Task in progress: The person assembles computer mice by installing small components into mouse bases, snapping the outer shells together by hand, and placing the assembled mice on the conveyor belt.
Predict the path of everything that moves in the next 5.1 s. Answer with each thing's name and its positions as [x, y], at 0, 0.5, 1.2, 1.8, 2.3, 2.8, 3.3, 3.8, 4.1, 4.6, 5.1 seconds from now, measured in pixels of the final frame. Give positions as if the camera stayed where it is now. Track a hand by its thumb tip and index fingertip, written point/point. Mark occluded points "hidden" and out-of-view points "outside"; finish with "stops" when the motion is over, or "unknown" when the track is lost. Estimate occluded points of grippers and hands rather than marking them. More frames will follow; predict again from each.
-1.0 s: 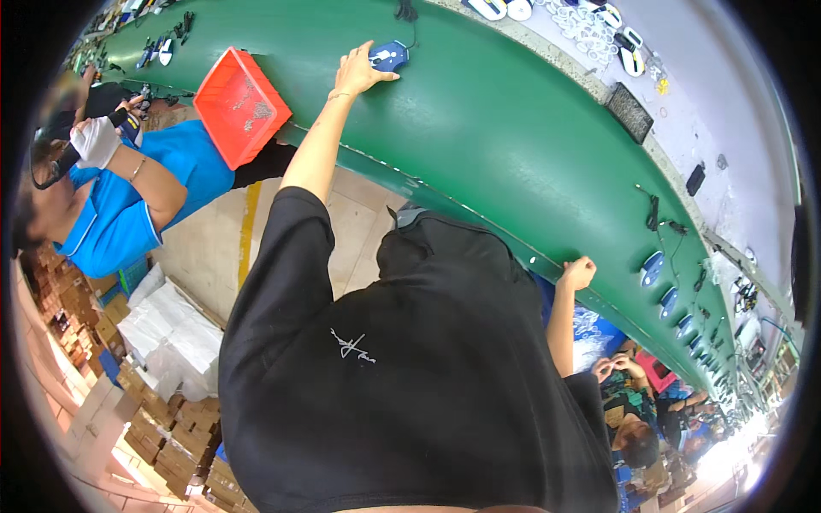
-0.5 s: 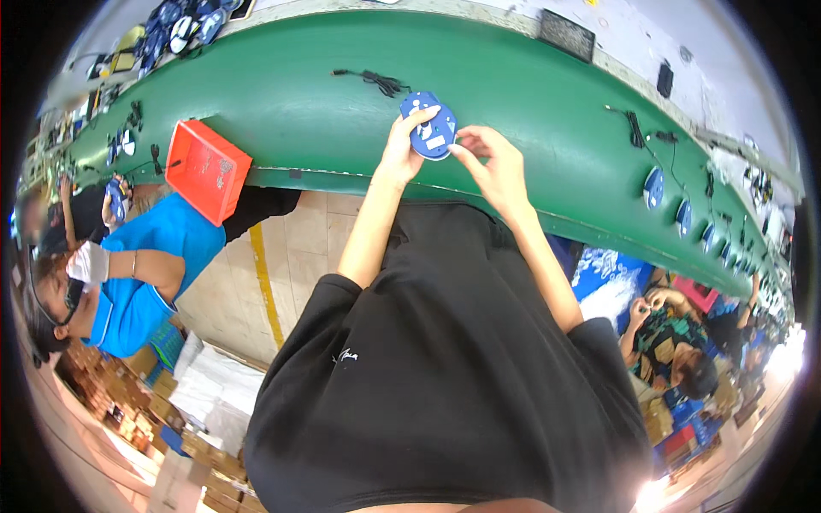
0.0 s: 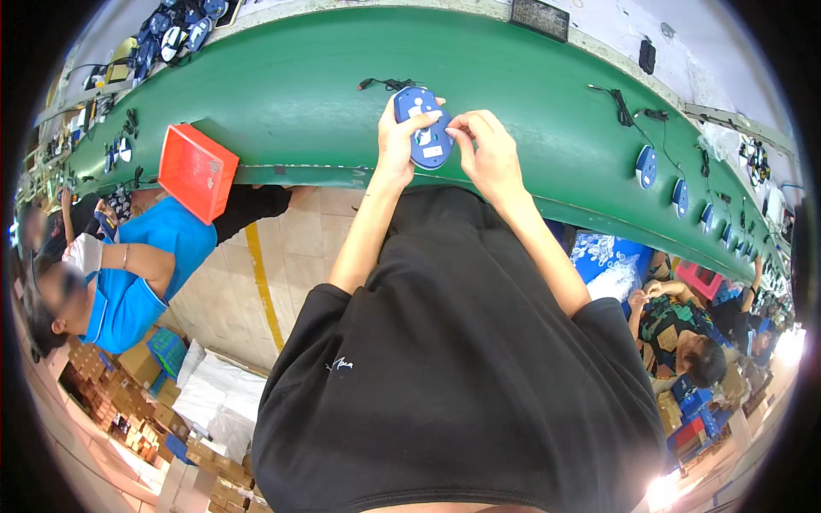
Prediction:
blue wired mouse base: [425, 128] [438, 138] [445, 144] [443, 144] [442, 141] [444, 142] [454, 143] [434, 127] [437, 132] [454, 131] [440, 149]
white and blue mouse top shell: hidden hidden hidden hidden hidden hidden hidden hidden hidden [461, 124] [487, 128]
left hand: [435, 117]/[425, 92] [451, 132]/[441, 102] [456, 136]/[447, 113] [454, 134]/[441, 118] [451, 129]/[439, 112] [456, 127]/[445, 114] [464, 128]/[463, 113] [412, 87]/[451, 92] [408, 90]/[449, 94] [436, 95]/[468, 97] [436, 106]/[462, 118]
right hand: [452, 132]/[456, 125] [466, 111]/[470, 100] [466, 118]/[459, 105] [460, 116]/[456, 105] [459, 107]/[458, 97] [463, 115]/[456, 101] [547, 20]/[548, 18] [546, 20]/[550, 15] [486, 75]/[474, 85] [455, 135]/[473, 101] [477, 128]/[499, 100]

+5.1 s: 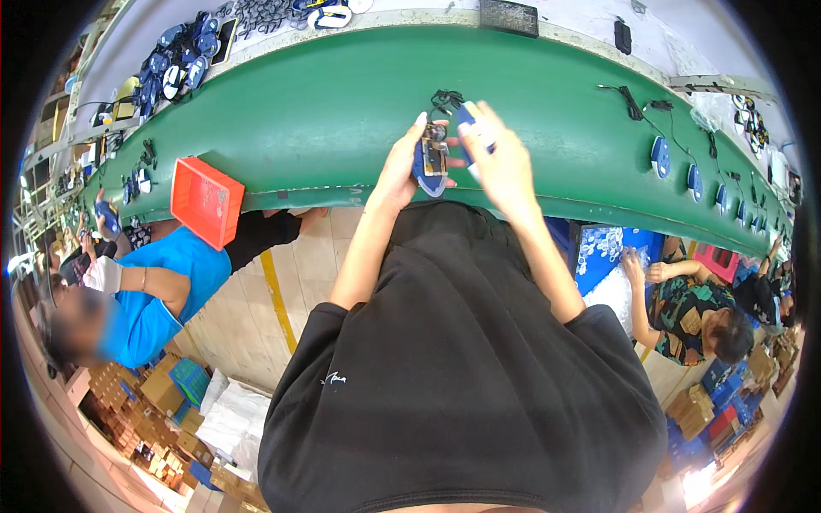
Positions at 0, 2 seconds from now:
white and blue mouse top shell: [476, 133] [533, 131]
right hand: [464, 133]/[484, 104] [474, 107]/[462, 117]

